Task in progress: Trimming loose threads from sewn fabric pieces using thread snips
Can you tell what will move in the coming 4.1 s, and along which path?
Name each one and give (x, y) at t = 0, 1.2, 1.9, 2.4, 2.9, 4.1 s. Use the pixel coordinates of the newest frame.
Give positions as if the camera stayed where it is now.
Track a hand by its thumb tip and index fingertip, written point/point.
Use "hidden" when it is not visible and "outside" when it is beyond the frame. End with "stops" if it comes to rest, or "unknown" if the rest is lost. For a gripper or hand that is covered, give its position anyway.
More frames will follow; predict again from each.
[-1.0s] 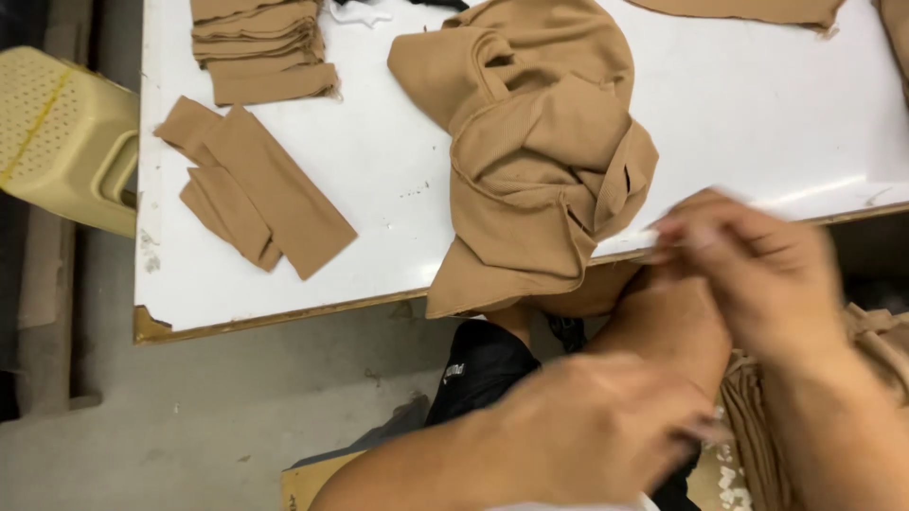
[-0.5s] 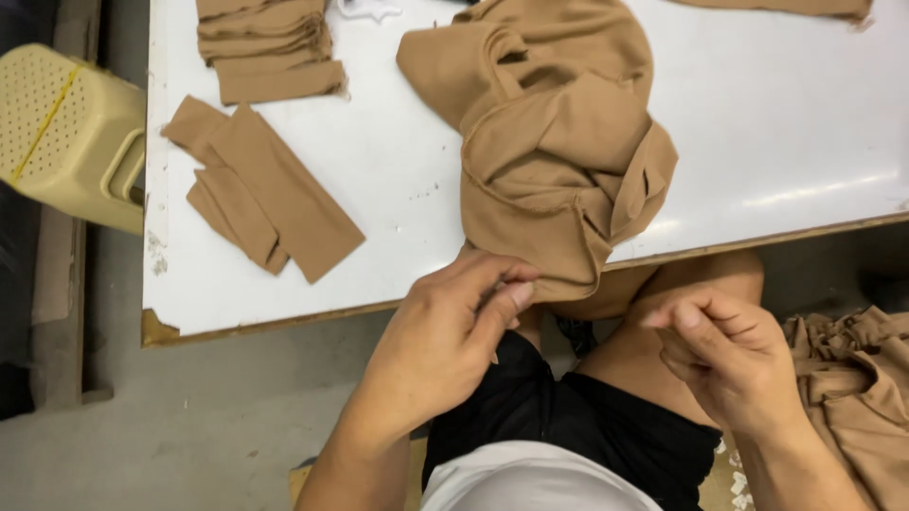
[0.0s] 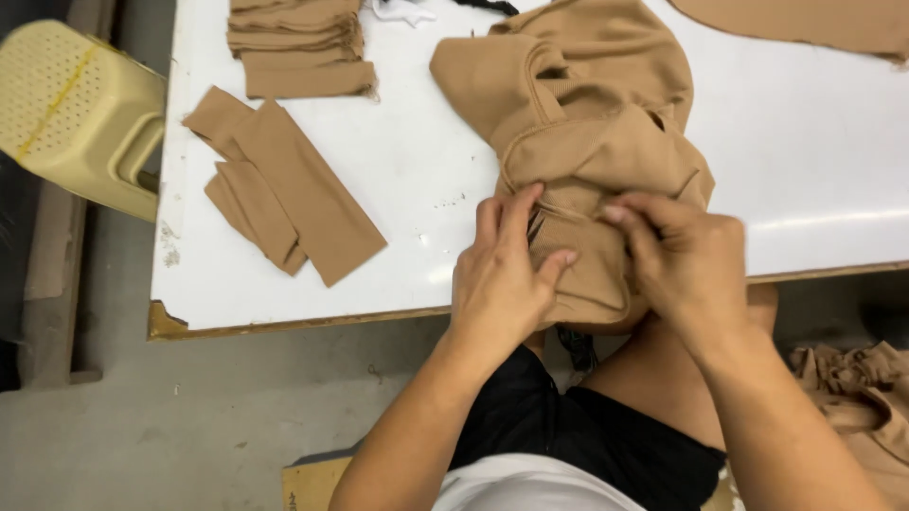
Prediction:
tan sewn garment: (585, 156) (580, 172) (583, 183) (588, 165) (584, 172) (595, 171)
thread snips: (535, 224) (609, 244) hidden hidden (608, 356) (545, 234)
left hand: (573, 250)/(535, 181) (615, 248)/(608, 233) outside (637, 389)/(677, 360) (594, 350)/(626, 333) (563, 235)/(551, 215)
right hand: (612, 208)/(611, 202) (730, 166)/(718, 172) (653, 433)/(675, 340) (908, 455)/(869, 447) outside (741, 357)/(732, 368)

